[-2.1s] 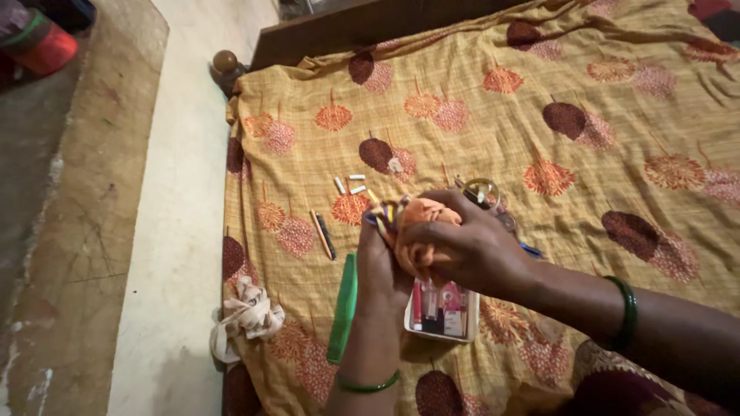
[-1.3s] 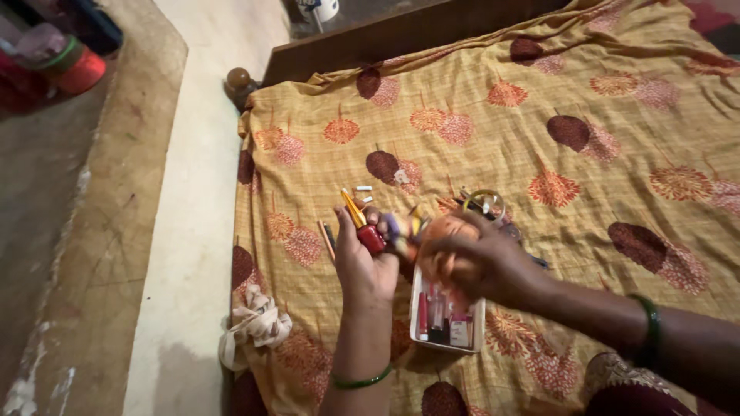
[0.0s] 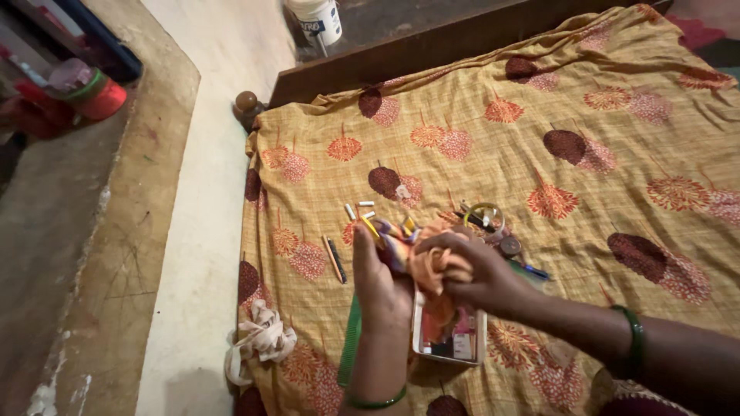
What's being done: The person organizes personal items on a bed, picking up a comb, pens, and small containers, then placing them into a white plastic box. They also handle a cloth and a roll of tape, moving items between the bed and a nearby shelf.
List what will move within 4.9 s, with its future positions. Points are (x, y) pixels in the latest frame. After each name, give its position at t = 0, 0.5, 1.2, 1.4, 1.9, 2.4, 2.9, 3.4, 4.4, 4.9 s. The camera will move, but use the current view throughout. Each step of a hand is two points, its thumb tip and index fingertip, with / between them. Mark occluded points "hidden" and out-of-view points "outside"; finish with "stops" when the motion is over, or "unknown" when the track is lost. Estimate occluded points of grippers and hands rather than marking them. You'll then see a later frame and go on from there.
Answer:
orange patterned cloth: (432, 266) (438, 228) (425, 228) (419, 228) (425, 234) (416, 229) (423, 232) (430, 225) (501, 248) (514, 219)
red nail polish bottles with gold caps: (373, 230) (249, 196) (46, 141) (13, 143) outside outside outside outside hidden hidden
left hand: (354, 225)/(378, 218) (422, 232)/(417, 211) (84, 149)/(61, 149) (52, 153)/(26, 149) (20, 144)/outside (16, 130)/outside (17, 129)/outside outside (470, 236)/(504, 219) (494, 249)/(531, 267)
right hand: (443, 290)/(417, 250) (449, 244)/(448, 210) (431, 224)/(428, 194) (430, 228)/(427, 201) (439, 232)/(439, 204) (427, 231)/(421, 198) (440, 233)/(437, 203) (451, 226)/(449, 199) (506, 279)/(507, 213) (497, 238)/(505, 201)

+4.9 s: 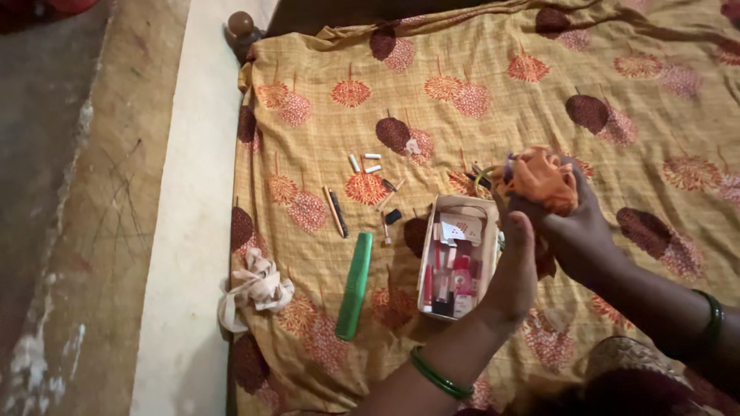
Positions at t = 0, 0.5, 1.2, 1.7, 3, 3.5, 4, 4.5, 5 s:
orange patterned cloth: (539, 185) (549, 227) (543, 269) (547, 263) (482, 205) (508, 221) (537, 231) (537, 230) (521, 186)
small pale paper packet: (412, 146) (412, 146) (412, 146) (412, 146) (412, 146) (412, 146) (412, 146) (423, 159) (439, 180)
small dark clip: (388, 185) (388, 185) (388, 185) (387, 170) (439, 188) hidden hidden hidden hidden
left hand: (513, 216)/(547, 236) (410, 187)/(409, 186) (389, 212)/(389, 206) (379, 188)/(387, 177) (429, 206)/(438, 203) (433, 260)/(436, 253) (419, 193)/(416, 193) (407, 142)/(407, 141) (434, 179)/(437, 173)
right hand: (519, 204)/(530, 165) (534, 235)/(552, 208) (529, 279)/(546, 248) (536, 270)/(551, 243) (473, 226)/(482, 181) (499, 233)/(511, 199) (528, 240)/(543, 214) (530, 242)/(540, 216) (516, 206)/(532, 159)

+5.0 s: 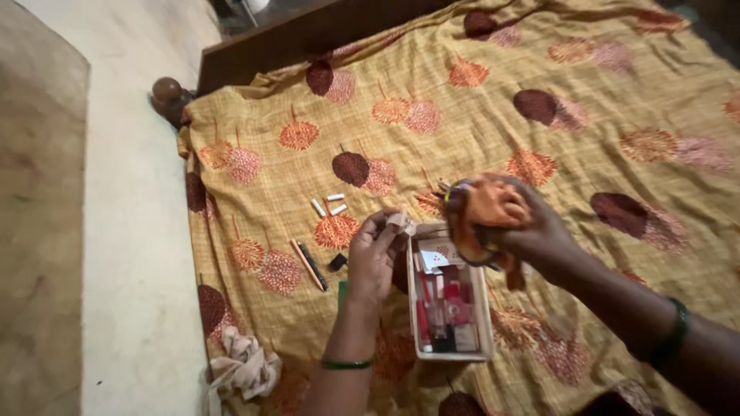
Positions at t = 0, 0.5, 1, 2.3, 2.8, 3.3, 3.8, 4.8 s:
orange patterned cloth: (488, 214) (502, 242) (574, 234) (581, 247) (582, 241) (589, 236) (584, 239) (526, 231)
small pale paper packet: (401, 222) (422, 270) hidden hidden hidden hidden hidden hidden
roll of tape: (453, 195) (453, 195) (453, 195) (453, 195) (453, 195) (453, 195) (448, 193) (435, 161)
left hand: (396, 224)/(397, 215) (418, 272)/(413, 264) (413, 261)/(413, 251) (420, 245)/(415, 236) (426, 248)/(423, 239) (439, 246)/(437, 237) (478, 220)/(479, 212) (497, 229)/(495, 221)
right hand: (489, 238)/(493, 181) (503, 276)/(487, 220) (567, 257)/(561, 205) (575, 265)/(566, 222) (575, 258)/(567, 212) (583, 256)/(576, 211) (582, 259)/(574, 215) (514, 260)/(502, 218)

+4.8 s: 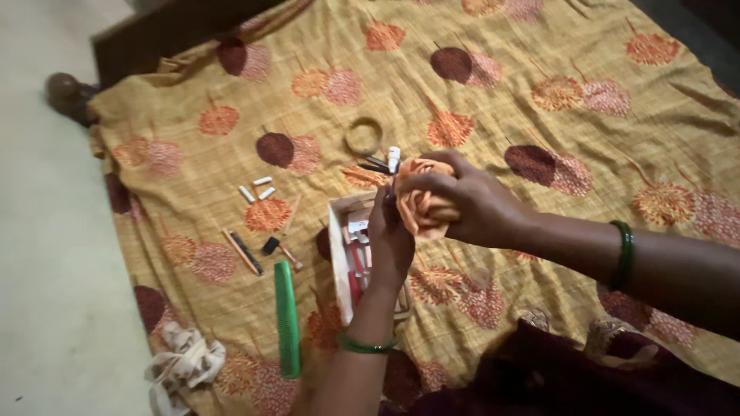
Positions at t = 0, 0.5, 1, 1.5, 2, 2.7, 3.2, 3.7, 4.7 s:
orange patterned cloth: (425, 196) (412, 221) (469, 193) (471, 188) (472, 185) (478, 191) (427, 230) (417, 223) (483, 206)
round tan pad: hidden hidden hidden (468, 271) (468, 271) (457, 251) (424, 244) (379, 235) hidden
left hand: (408, 197)/(408, 189) (370, 221)/(371, 218) (373, 247)/(375, 251) (361, 216)/(352, 219) (369, 219)/(358, 219) (454, 255)/(452, 248) (392, 236)/(388, 222) (369, 237)/(369, 230) (364, 248)/(363, 243)
right hand: (421, 225)/(400, 186) (413, 247)/(383, 187) (464, 211)/(459, 166) (466, 207)/(462, 168) (470, 204)/(462, 162) (471, 210)/(464, 165) (421, 258)/(393, 240) (422, 253)/(396, 205) (479, 224)/(469, 181)

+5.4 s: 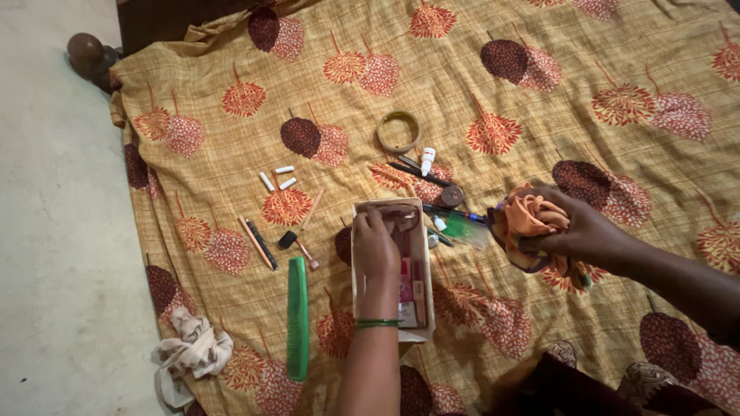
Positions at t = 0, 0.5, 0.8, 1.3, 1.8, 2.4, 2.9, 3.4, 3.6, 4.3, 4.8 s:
orange patterned cloth: (531, 224) (514, 221) (489, 224) (464, 224) (505, 224) (513, 219) (519, 216) (516, 232) (516, 231) (510, 176) (403, 219)
small white dropper bottle: (428, 161) (428, 161) (428, 161) (428, 161) (428, 161) (428, 161) (428, 161) (425, 152) (425, 160) (364, 195) (353, 215)
dark cosmetic pencil: (262, 245) (262, 245) (262, 245) (262, 245) (258, 230) stops
left hand: (376, 224)/(368, 206) (362, 247)/(353, 236) (375, 262)/(366, 252) (278, 270)/(276, 270) (270, 245)/(252, 248) (339, 252)/(339, 249) (377, 219)/(376, 209) (422, 163)/(431, 161) (421, 162)/(427, 155) (354, 200)/(353, 177) (351, 229)/(352, 198)
right hand: (524, 244)/(523, 189) (511, 242)/(502, 194) (489, 246)/(479, 197) (461, 243)/(459, 196) (500, 239)/(502, 206) (504, 234)/(506, 187) (515, 238)/(504, 207) (521, 261)/(493, 220) (521, 260)/(495, 220) (505, 206)/(494, 162) (387, 238)/(376, 192)

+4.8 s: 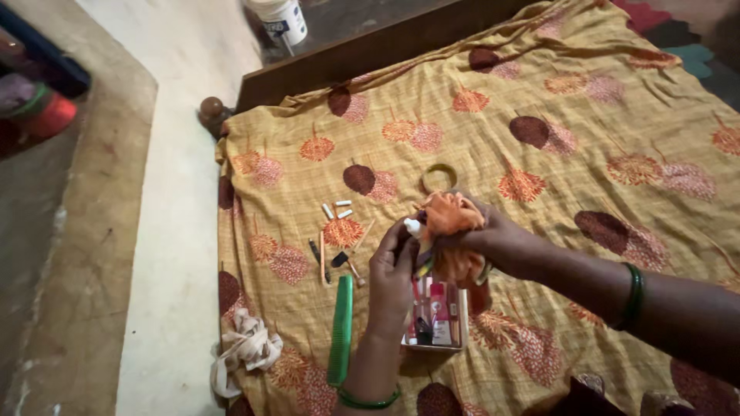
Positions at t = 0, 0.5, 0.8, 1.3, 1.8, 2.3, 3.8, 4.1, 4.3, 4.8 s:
orange patterned cloth: (453, 233) (460, 238) (447, 214) (458, 239) (462, 236) (452, 234) (442, 225) (467, 225) (496, 233) (508, 271)
small white dropper bottle: (414, 226) (407, 234) (383, 229) (352, 204) (3, 191) outside outside hidden hidden hidden
left hand: (413, 235)/(414, 214) (402, 241)/(408, 221) (374, 234)/(377, 215) (359, 213)/(354, 212) (1, 185)/outside outside outside outside (247, 175)/(231, 164) (417, 300)/(397, 292)
right hand: (440, 244)/(432, 213) (455, 243)/(448, 210) (460, 231)/(443, 186) (458, 248)/(449, 222) (461, 237)/(455, 219) (452, 237)/(451, 222) (445, 232)/(442, 209) (464, 230)/(458, 207) (491, 238)/(487, 209) (506, 300)/(493, 258)

